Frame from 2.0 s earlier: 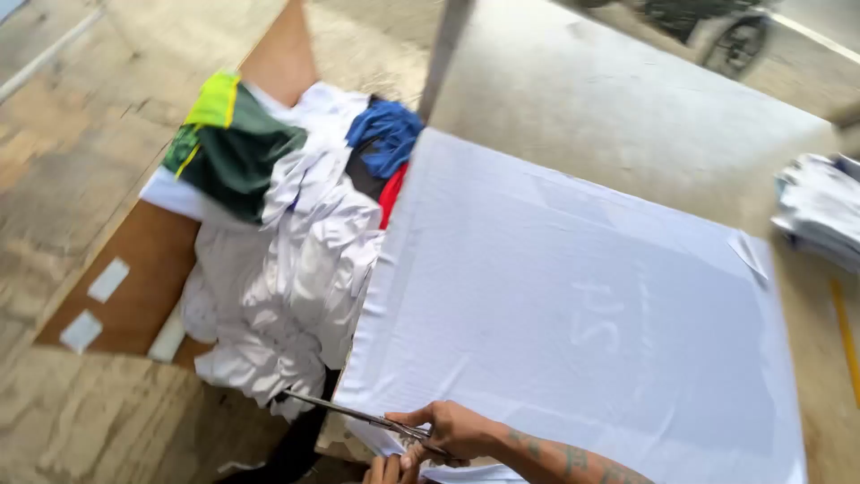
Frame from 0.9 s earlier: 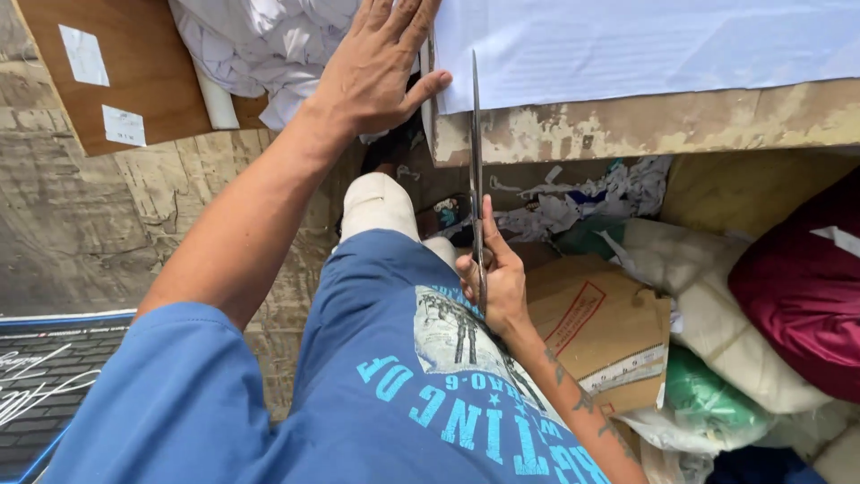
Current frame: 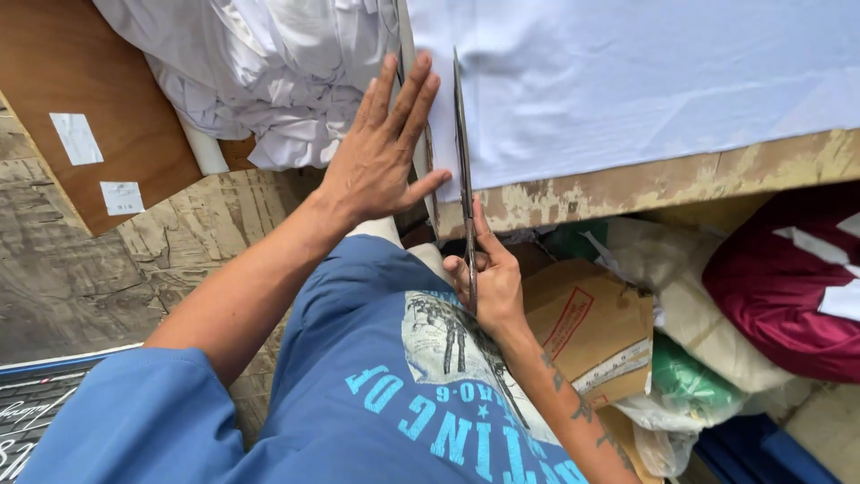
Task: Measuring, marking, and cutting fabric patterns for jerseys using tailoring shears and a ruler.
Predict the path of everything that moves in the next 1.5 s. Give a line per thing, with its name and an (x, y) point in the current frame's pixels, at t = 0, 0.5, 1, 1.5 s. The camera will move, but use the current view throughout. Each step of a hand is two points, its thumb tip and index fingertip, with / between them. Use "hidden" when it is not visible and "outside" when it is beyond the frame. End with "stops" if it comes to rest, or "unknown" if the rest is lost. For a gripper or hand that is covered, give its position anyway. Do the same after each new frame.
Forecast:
metal tailoring shears: (466, 188) (462, 80) (456, 15) outside
left hand: (452, 176)/(436, 81) (443, 133)/(447, 70) (451, 9)/outside (441, 14)/outside
right hand: (459, 252)/(481, 201) (436, 158)/(472, 106) (429, 100)/(478, 31) outside

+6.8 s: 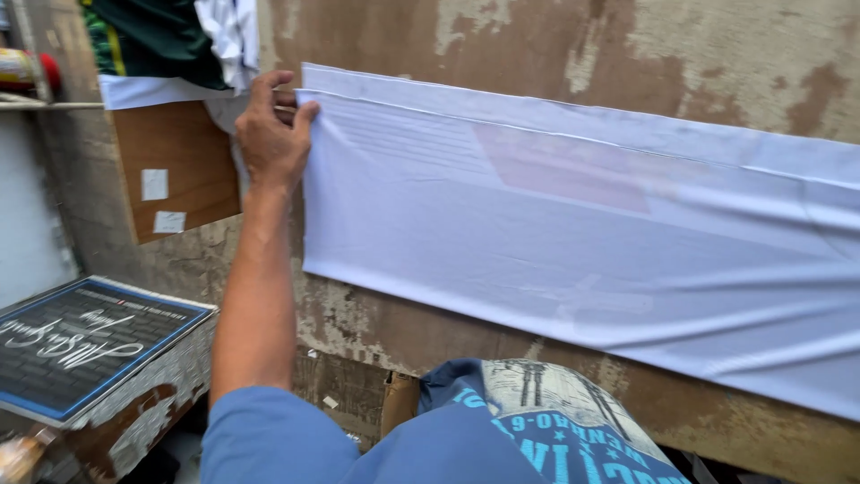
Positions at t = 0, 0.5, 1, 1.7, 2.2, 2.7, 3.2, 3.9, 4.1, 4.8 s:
white jersey fabric panel: (591, 235) (547, 198) (617, 214) (649, 235) (625, 237) (637, 231) (633, 234) (615, 207) stops
left hand: (314, 104)/(287, 80) (289, 71)/(259, 92) unknown

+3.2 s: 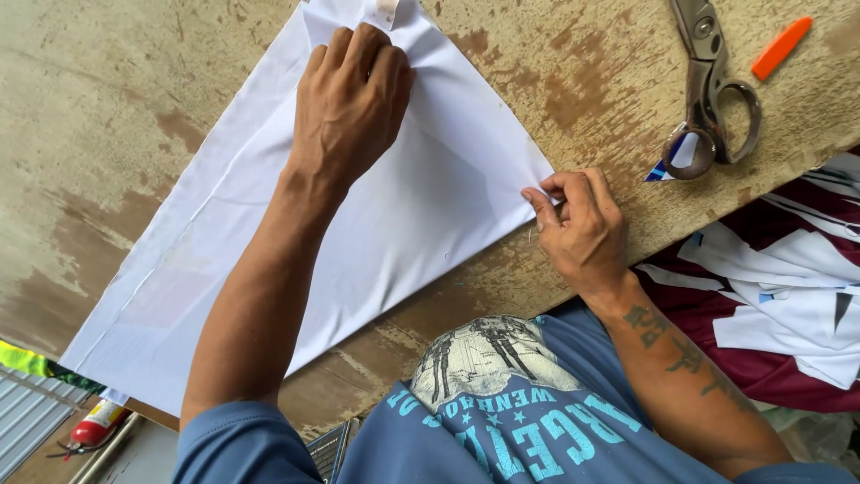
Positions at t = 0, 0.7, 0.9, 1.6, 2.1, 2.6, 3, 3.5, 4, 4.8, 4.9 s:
yellow ruler: hidden hidden outside outside outside outside outside (489, 191) (486, 216) (481, 221) (481, 225)
orange tailor's chalk: (781, 48) (781, 48) (781, 48) outside outside outside (677, 81) (585, 222) (648, 174) (481, 143) (458, 114)
left hand: (397, 58)/(387, 73) (294, 239)/(228, 226) (261, 372)/(218, 387) (590, 208)/(542, 154) (552, 207)/(495, 182) (522, 232)/(479, 209) (542, 227)/(509, 204) (501, 204)/(447, 177) (526, 198)/(473, 135) (523, 206)/(461, 149) (522, 207)/(461, 149)
right hand: (525, 195)/(549, 187) (441, 201)/(427, 106) (432, 200)/(418, 122) (785, 0)/outside outside outside outside (548, 223)/(569, 209) (642, 171)/(633, 159) (475, 118)/(480, 117) (458, 84)/(464, 96)

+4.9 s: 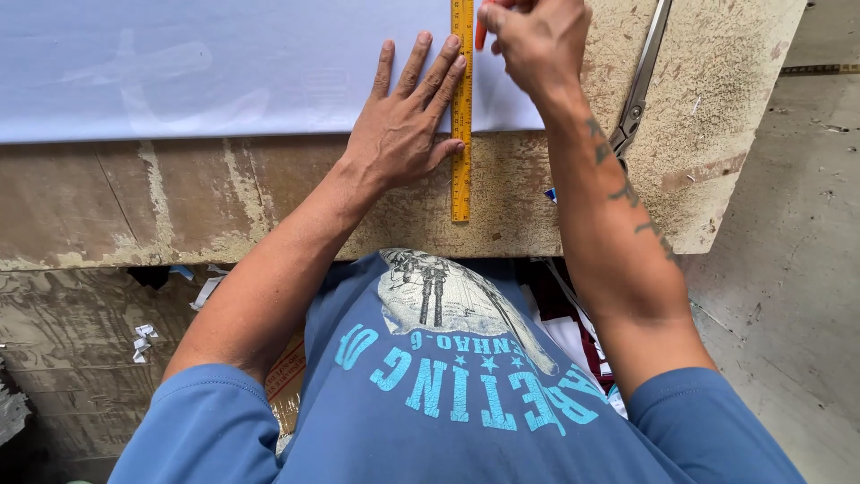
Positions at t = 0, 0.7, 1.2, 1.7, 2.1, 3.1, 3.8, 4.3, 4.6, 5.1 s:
yellow ruler: (461, 101) (446, 81) (488, 47) (494, 28) (469, 53) (491, 88) (511, 84) (512, 86) (513, 83) (518, 82)
orange tailor's chalk: (482, 30) (626, 120) (616, 37) (625, 9) (510, 21) hidden (585, 195) outside outside outside
left hand: (467, 144)/(466, 55) (485, 149)/(489, 152) (500, 132)/(495, 82) (508, 130)/(502, 75) (506, 130)/(492, 83) (520, 163)/(506, 122) (504, 99)/(472, 28) stops
right hand: (493, 14)/(491, 27) (627, 119)/(634, 112) (616, 46)/(620, 51) (630, 25)/(633, 29) (488, 54)/(469, 55) (560, 128)/(583, 109) (542, 196)/(560, 189) (578, 9)/outside outside (493, 23)/(512, 45)

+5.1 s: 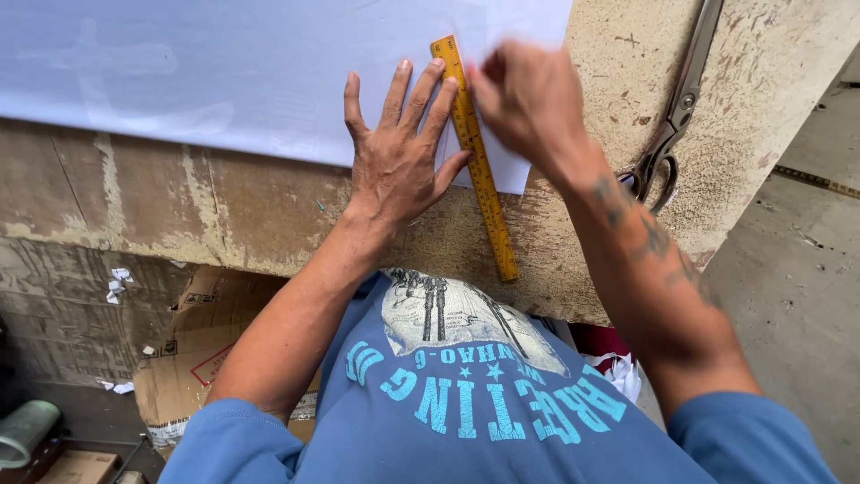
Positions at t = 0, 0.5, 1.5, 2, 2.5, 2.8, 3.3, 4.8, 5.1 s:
yellow ruler: (478, 159) (478, 158) (428, 154) (427, 154) (420, 130) (279, 103) (232, 122) (375, 74) (375, 35)
orange tailor's chalk: (470, 37) (474, 45) hidden hidden (412, 241) (296, 225) (294, 146) (519, 161) (531, 104)
left hand: (475, 151)/(453, 78) (474, 151)/(449, 78) (431, 149)/(451, 82) (428, 149)/(450, 82) (408, 148)/(430, 81) (279, 126)/(280, 52) (244, 122)/(225, 24) (302, 100)/(251, 16) (305, 89)/(250, 9)
right hand: (476, 81)/(491, 108) (478, 46)/(479, 45) (425, 270)/(448, 251) (396, 241)/(434, 225) (392, 217)/(415, 214) (273, 199)/(298, 192) (293, 129)/(331, 112) (490, 143)/(499, 134) (503, 60)/(516, 40)

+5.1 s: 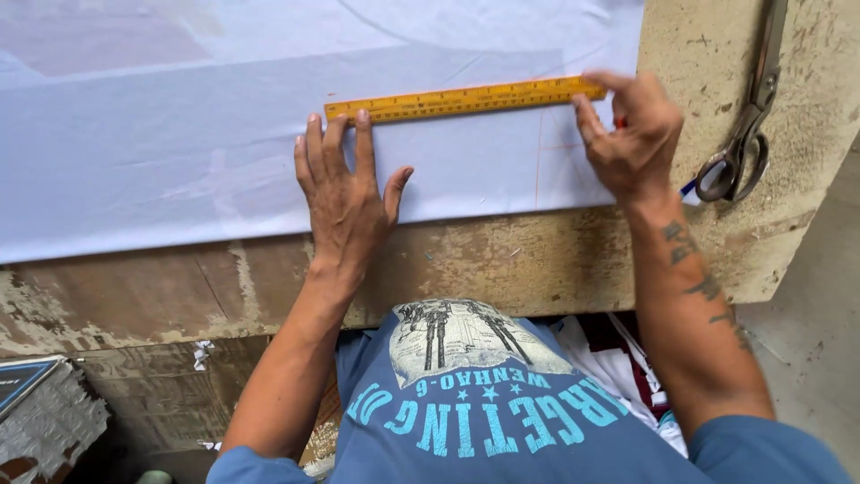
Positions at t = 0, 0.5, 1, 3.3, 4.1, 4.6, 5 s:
yellow ruler: (465, 101) (482, 102) (477, 94) (299, 88) (290, 63) (310, 32) hidden
orange tailor's chalk: (619, 124) (621, 138) (634, 123) (439, 162) outside (380, 266) (549, 265)
left hand: (409, 162)/(361, 111) (432, 171)/(398, 116) (437, 169)/(394, 109) (312, 87)/outside (303, 99)/outside (329, 67)/outside unknown
right hand: (583, 90)/(594, 71) (576, 100)/(589, 87) (580, 96)/(605, 70) (432, 170)/(444, 163) outside (384, 272)/(392, 278) (549, 262)/(557, 254)

